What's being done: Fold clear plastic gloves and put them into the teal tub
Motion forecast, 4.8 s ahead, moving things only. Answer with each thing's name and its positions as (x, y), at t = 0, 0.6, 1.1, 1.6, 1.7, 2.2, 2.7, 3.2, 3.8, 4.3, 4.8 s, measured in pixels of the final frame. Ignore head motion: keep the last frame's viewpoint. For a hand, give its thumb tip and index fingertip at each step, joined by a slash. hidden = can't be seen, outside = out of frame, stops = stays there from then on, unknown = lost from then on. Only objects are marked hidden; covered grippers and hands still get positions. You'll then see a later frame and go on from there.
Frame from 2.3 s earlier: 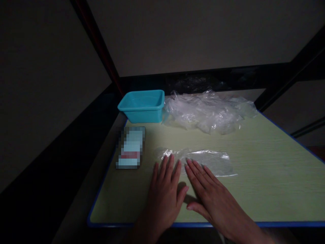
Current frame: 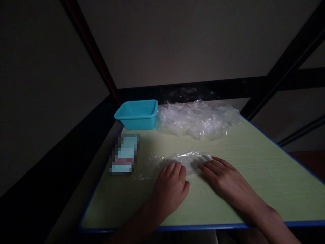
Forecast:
clear plastic glove: (179, 165) (180, 167) (185, 171) (219, 172) (204, 162) (181, 170) (180, 171) (181, 172) (183, 177) (184, 179) (181, 178)
left hand: (186, 181)/(185, 175) (175, 175)/(179, 175) (177, 175)/(183, 167) (194, 173)/(198, 184) (195, 165)/(203, 170) (175, 155)/(185, 160) (172, 159)/(183, 161) (175, 175)/(182, 159) (176, 180)/(181, 155) (172, 164)/(166, 151) (169, 168)/(172, 160)
right hand: (209, 171)/(197, 169) (215, 179)/(202, 171) (218, 185)/(201, 176) (274, 183)/(293, 159) (290, 173)/(285, 153) (208, 156)/(193, 153) (206, 176)/(197, 156) (199, 165)/(199, 151) (191, 170)/(194, 148) (191, 168)/(193, 148) (190, 171)/(189, 157)

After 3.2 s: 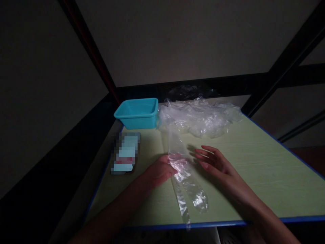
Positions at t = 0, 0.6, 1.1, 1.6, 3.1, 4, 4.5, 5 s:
clear plastic glove: (183, 171) (185, 175) (186, 178) (184, 177) (191, 179) (191, 178) (193, 171) (178, 169)
left hand: (177, 173)/(183, 157) (179, 179)/(182, 154) (174, 163)/(168, 150) (171, 167)/(174, 159) (175, 167)/(179, 158) (183, 171)/(184, 162) (184, 166)/(181, 167) (165, 157)/(163, 153)
right hand: (202, 163)/(201, 149) (194, 169)/(196, 147) (194, 167)/(194, 147) (192, 170)/(191, 156) (200, 169)/(200, 161) (199, 168)/(201, 160) (214, 159)/(216, 149) (216, 156)/(214, 149)

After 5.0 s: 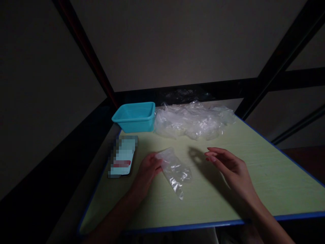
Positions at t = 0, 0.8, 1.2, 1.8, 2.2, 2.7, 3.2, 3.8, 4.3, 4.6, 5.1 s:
clear plastic glove: (174, 171) (177, 173) (178, 172) (176, 177) (176, 177) (176, 177) (176, 177) (172, 172) (178, 168) (176, 166) (175, 163)
left hand: (162, 159)/(160, 155) (181, 176)/(177, 152) (180, 177)/(176, 152) (181, 177)/(176, 153) (180, 177)/(176, 153) (180, 177)/(177, 152) (180, 176)/(177, 151) (161, 153)/(160, 155) (161, 159)/(166, 151) (164, 166)/(173, 159) (166, 164)/(170, 163)
right hand: (210, 157)/(208, 150) (199, 166)/(194, 165) (195, 169)/(190, 166) (176, 191)/(173, 162) (176, 190)/(173, 162) (177, 187)/(173, 162) (179, 186)/(174, 163) (181, 188)/(175, 165) (188, 175)/(187, 175) (186, 192)/(183, 188) (191, 174)/(188, 168)

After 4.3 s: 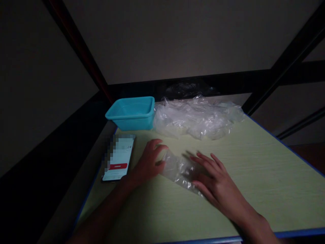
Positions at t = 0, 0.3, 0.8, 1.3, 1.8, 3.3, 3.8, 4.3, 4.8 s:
clear plastic glove: (180, 172) (178, 171) (177, 167) (178, 164) (177, 162) (180, 166) (179, 165) (180, 165) (180, 161)
left hand: (161, 162)/(167, 153) (165, 169)/(174, 162) (167, 168)/(172, 167) (167, 168)/(172, 171) (167, 168)/(172, 171) (169, 172)/(173, 171) (170, 170)/(173, 171) (168, 168)/(176, 168) (170, 165)/(170, 164)
right hand: (192, 182)/(191, 180) (192, 205)/(187, 197) (196, 181)/(192, 173) (178, 192)/(178, 189) (178, 186)/(175, 184) (193, 178)/(176, 167) (187, 180)/(175, 166) (191, 172)/(180, 169) (190, 168)/(186, 163)

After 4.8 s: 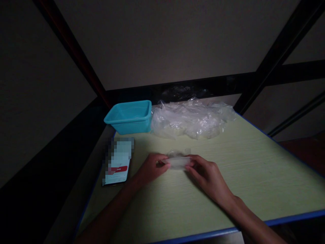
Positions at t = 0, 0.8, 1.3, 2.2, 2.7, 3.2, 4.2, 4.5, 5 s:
clear plastic glove: (179, 161) (181, 160) (184, 161) stops
left hand: (169, 165)/(169, 164) (169, 161)/(167, 147) (181, 176)/(184, 158) (182, 176)/(185, 158) (182, 176)/(186, 159) (183, 177)/(185, 159) (184, 181)/(188, 160) (185, 184)/(191, 163) (187, 187)/(191, 164)
right hand: (188, 166)/(184, 162) (192, 164)/(191, 149) (195, 161)/(193, 148) (201, 158)/(201, 147) (198, 160)/(197, 147) (197, 167)/(189, 149) (202, 171)/(193, 155) stops

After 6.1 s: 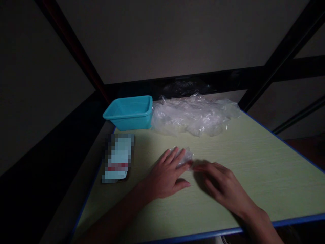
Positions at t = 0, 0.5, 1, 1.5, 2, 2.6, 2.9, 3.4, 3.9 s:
left hand: (189, 187)/(192, 165) (190, 186)/(191, 165) (189, 187)/(193, 165) (191, 188)/(192, 170) (191, 187)/(190, 170) (192, 188)/(188, 164) (192, 188)/(185, 159) (192, 188)/(187, 159) (178, 167)/(185, 160)
right hand: (206, 176)/(190, 170) (203, 173)/(190, 170) (191, 177)/(186, 155) (190, 173)/(180, 161) (189, 174)/(175, 163) (198, 174)/(194, 173) (187, 175)/(188, 175) (190, 166)/(190, 169) (193, 165)/(188, 167)

